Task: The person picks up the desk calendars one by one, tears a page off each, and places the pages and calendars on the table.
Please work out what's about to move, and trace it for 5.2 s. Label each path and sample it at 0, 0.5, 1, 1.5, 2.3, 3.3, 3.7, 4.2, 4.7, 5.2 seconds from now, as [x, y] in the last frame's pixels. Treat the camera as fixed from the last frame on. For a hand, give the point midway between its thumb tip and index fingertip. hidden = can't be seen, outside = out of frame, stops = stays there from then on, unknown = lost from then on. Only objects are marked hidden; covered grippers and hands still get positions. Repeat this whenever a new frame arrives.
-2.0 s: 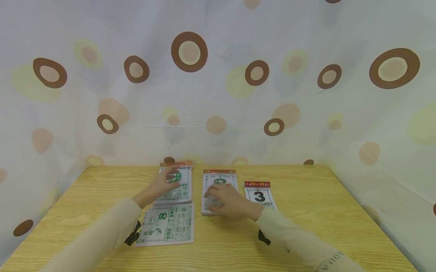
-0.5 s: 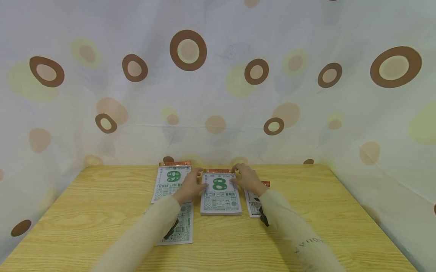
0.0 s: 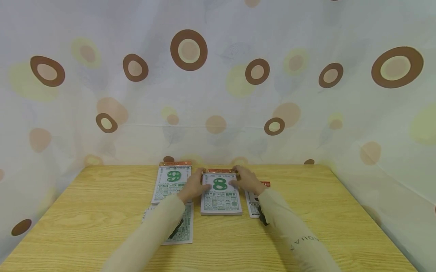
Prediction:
large tear-off calendar with red-gold binding: [221, 192] [221, 192] [221, 191] [221, 190] [222, 190] [222, 184] [221, 182] stops
thin calendar page with large green 8: [221, 193] [221, 193] [221, 192] [221, 191] [222, 192] [222, 187] [221, 185] stops
left hand: [214, 175] [214, 175] [213, 174] [212, 168] [214, 164] [214, 159] [214, 158] [214, 156] stops
right hand: [236, 173] [235, 173] [236, 172] [238, 167] [239, 163] [240, 159] [241, 158] [241, 157] [241, 156] [246, 153]

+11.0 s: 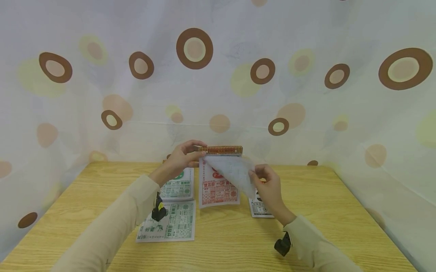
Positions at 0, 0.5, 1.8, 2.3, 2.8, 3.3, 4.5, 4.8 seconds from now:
thin calendar page with large green 8: [233, 172] [236, 172] [239, 171] stops
right hand: [255, 171] [257, 170] [261, 168] stops

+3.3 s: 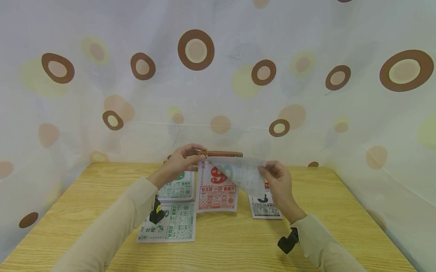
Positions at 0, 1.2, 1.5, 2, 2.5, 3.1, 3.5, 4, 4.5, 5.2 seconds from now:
large tear-off calendar with red-gold binding: [218, 182] [219, 183] [219, 183] [218, 184] [220, 185] [218, 184] [217, 185] [215, 187] [216, 189] [212, 189]
thin calendar page with large green 8: [243, 173] [243, 173] [243, 172] [243, 172] [245, 173] [245, 171] [247, 169] [249, 168] [251, 169] [257, 162]
right hand: [264, 166] [264, 167] [264, 166] [263, 164] [265, 163] [269, 164] [272, 162] [276, 160] [277, 159] [283, 157]

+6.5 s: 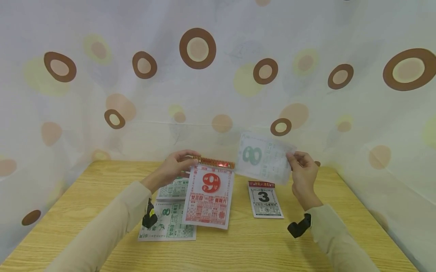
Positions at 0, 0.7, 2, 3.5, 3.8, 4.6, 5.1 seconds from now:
large tear-off calendar with red-gold binding: [210, 192] [206, 192] [220, 192] [222, 199] stops
thin calendar page with large green 8: [265, 159] [273, 156] [304, 162] [300, 181] [297, 183] [299, 187] [299, 188]
left hand: [205, 158] [200, 158] [210, 160] [215, 170] [213, 173] [214, 176] [215, 176]
right hand: [292, 153] [300, 153] [325, 159] [314, 179] [309, 188] [304, 200] [302, 199]

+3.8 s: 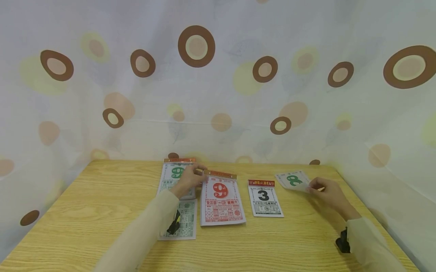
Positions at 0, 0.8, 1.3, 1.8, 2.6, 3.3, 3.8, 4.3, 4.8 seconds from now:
left hand: [213, 172] [213, 175] [214, 175] [216, 173] [235, 175] [252, 182] [256, 181] stops
right hand: [309, 187] [304, 199] [302, 198] [299, 192] [286, 186] [277, 183] [275, 182] stops

